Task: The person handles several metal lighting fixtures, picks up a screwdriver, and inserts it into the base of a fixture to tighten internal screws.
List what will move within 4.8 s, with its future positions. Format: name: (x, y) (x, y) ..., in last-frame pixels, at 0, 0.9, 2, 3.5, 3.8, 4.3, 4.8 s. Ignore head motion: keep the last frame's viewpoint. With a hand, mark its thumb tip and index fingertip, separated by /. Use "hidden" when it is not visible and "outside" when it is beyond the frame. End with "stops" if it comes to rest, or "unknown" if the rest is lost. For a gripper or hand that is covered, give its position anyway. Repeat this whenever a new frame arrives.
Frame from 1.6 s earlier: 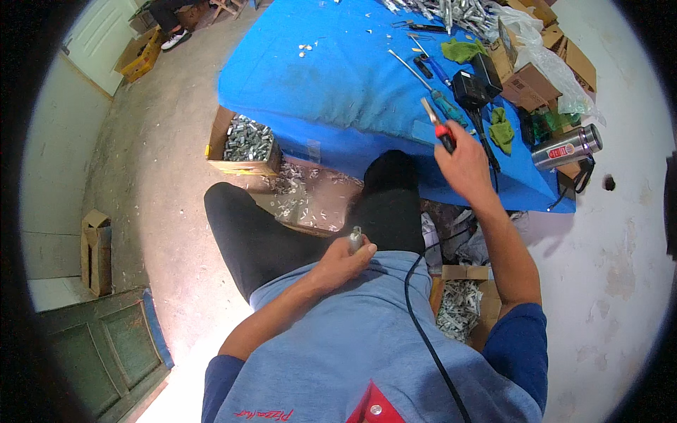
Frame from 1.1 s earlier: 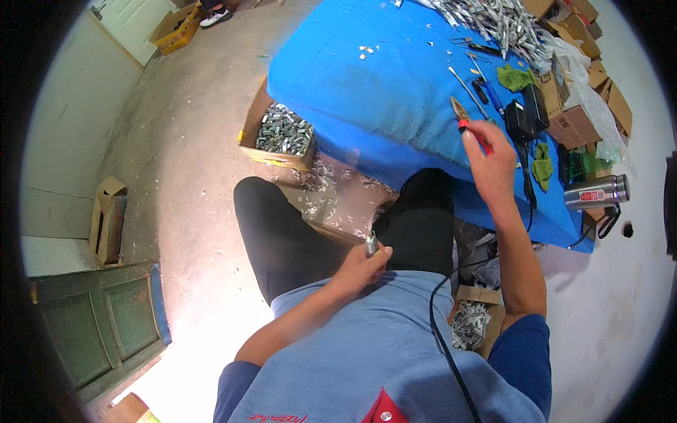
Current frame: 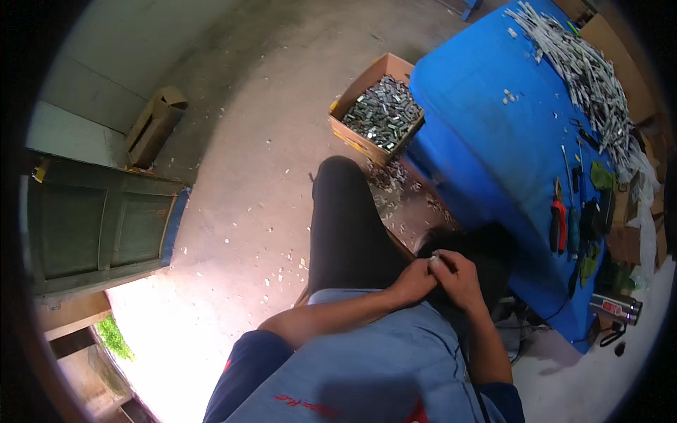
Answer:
round steel thermos lid: (635, 312) (635, 312) (638, 313) (639, 332) (601, 344) (594, 326) (592, 323)
left hand: (439, 274)/(444, 272) (425, 247)/(422, 260) (413, 246)/(409, 250) (415, 242)/(411, 247) stops
right hand: (437, 261)/(437, 258) (414, 171)/(409, 175) (634, 310)/(640, 319) unknown

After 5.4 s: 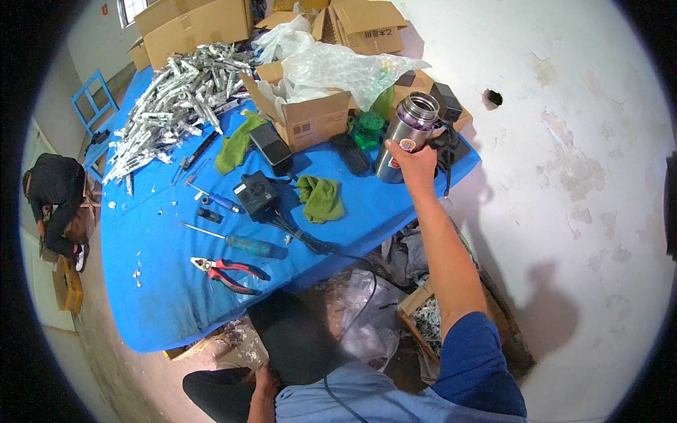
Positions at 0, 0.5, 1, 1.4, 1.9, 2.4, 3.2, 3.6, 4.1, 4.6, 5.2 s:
steel thermos bottle: (405, 137) (405, 205) (295, 422) outside outside hidden outside (443, 183) (413, 140) (400, 139) (406, 144)
left hand: (267, 357)/(270, 358) (267, 357)/(273, 357) (267, 362)/(271, 366) (269, 362)/(270, 368) (267, 361)/(268, 367) (266, 358)/(267, 365) (263, 363)/(264, 369) (267, 367)/(268, 372) (263, 368)/(265, 376) (258, 367)/(261, 374) (204, 341)/(210, 350)
right hand: (390, 142)/(399, 139) (369, 254)/(388, 206) (325, 421)/(282, 365) outside outside unknown

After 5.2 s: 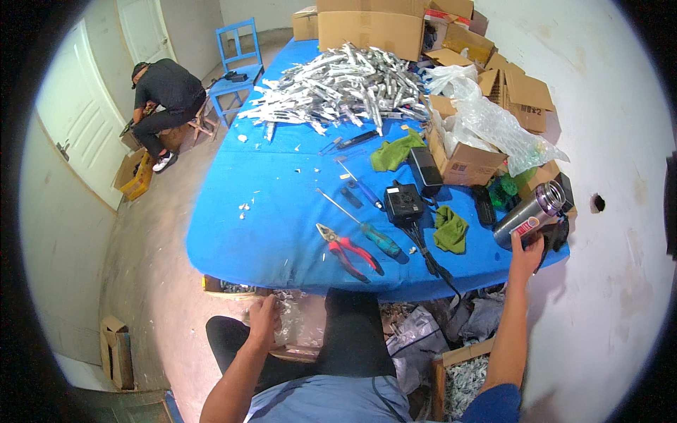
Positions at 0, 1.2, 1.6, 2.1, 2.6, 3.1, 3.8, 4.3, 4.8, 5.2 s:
long silver-white fixture: hidden hidden (317, 129) (314, 145) (314, 253) (314, 340) (337, 368) (339, 371) (330, 366) (335, 366)
left hand: (272, 296)/(272, 305) (273, 242)/(267, 250) (274, 246)/(267, 254) (275, 242)/(267, 251) (261, 248)/(261, 261) (268, 321)/(279, 333) (321, 365)/(327, 375) (341, 381)/(339, 382) (329, 374)/(325, 376) (335, 375)/(332, 377)
right hand: (517, 233)/(534, 229) (324, 130)/(326, 132) (319, 136)/(326, 132) (315, 146)/(315, 149) (348, 268)/(343, 260) (349, 334)/(341, 334) (348, 356)/(348, 358) (351, 375)/(347, 357) (343, 370)/(344, 356) (347, 371)/(346, 353)

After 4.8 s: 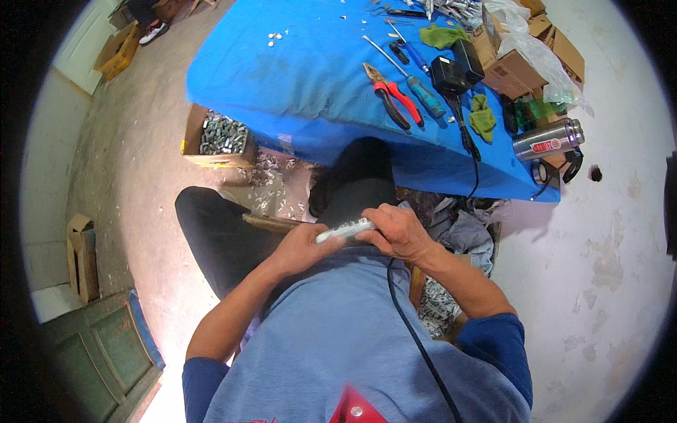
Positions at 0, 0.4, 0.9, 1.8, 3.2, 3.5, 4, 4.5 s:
long silver-white fixture: (345, 231) (348, 233) (352, 239) (352, 250) (328, 230) (329, 225) (348, 229) (344, 229)
left hand: (344, 241)/(330, 247) (347, 244)/(337, 249) (354, 251)/(339, 256) (358, 262)/(344, 250) (349, 243)/(335, 253) (346, 237)/(329, 249) (363, 244)/(346, 255) (355, 246)/(347, 253)
right hand: (362, 236)/(367, 217) (364, 238)/(368, 215) (365, 249)/(370, 229) (351, 235)/(379, 244) (374, 224)/(362, 246) (447, 247)/(446, 249) (446, 243)/(445, 241) (356, 222)/(356, 222)

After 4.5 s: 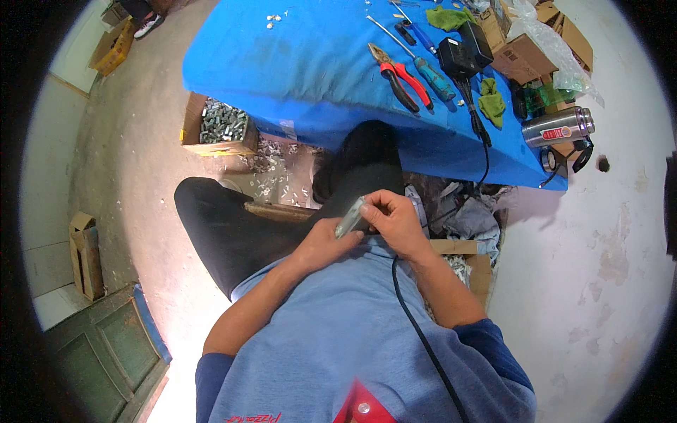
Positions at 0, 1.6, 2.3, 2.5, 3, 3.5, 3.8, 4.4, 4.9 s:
long silver-white fixture: (350, 217) (334, 206) (334, 205) (338, 204) (343, 203) (338, 204) (346, 199) (345, 197) (354, 212)
left hand: (362, 234)/(353, 241) (323, 197)/(334, 230) (320, 194)/(335, 227) (325, 194)/(336, 225) (333, 199)/(342, 226) (324, 194)/(337, 219) (343, 212)/(337, 228) (345, 208)/(342, 220) (346, 206)/(354, 235)
right hand: (362, 208)/(363, 209) (346, 200)/(345, 192) (346, 197)/(345, 189) (344, 200)/(340, 194) (344, 201)/(338, 194) (343, 199)/(336, 193) (352, 200)/(349, 197) (354, 200)/(343, 194) (363, 208)/(355, 209)

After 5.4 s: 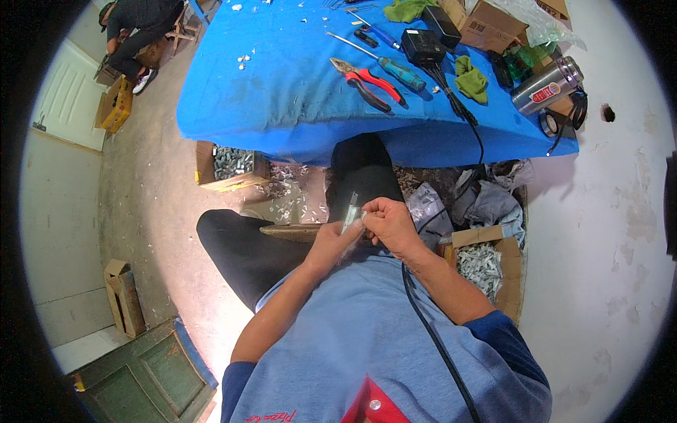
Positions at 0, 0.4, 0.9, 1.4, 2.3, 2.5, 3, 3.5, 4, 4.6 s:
long silver-white fixture: (350, 216) (324, 225) (324, 223) (343, 230) (342, 222) (343, 217) (343, 216) (342, 213) (339, 184) (293, 127)
left hand: (358, 220)/(360, 239) (318, 202)/(330, 222) (316, 204)/(326, 234) (344, 216)/(352, 241) (332, 211)/(343, 233) (333, 210)/(342, 236) (329, 209)/(339, 236) (328, 209)/(334, 238) (319, 185)/(330, 216) (280, 131)/(293, 156)
right hand: (364, 218)/(362, 212) (376, 217)/(372, 210) (497, 256)/(500, 252) (349, 201)/(342, 207) (353, 196)/(352, 196) (354, 191)/(353, 193) (353, 187)/(353, 192) (355, 184)/(355, 190) (390, 119)/(395, 112) (400, 81)/(407, 68)

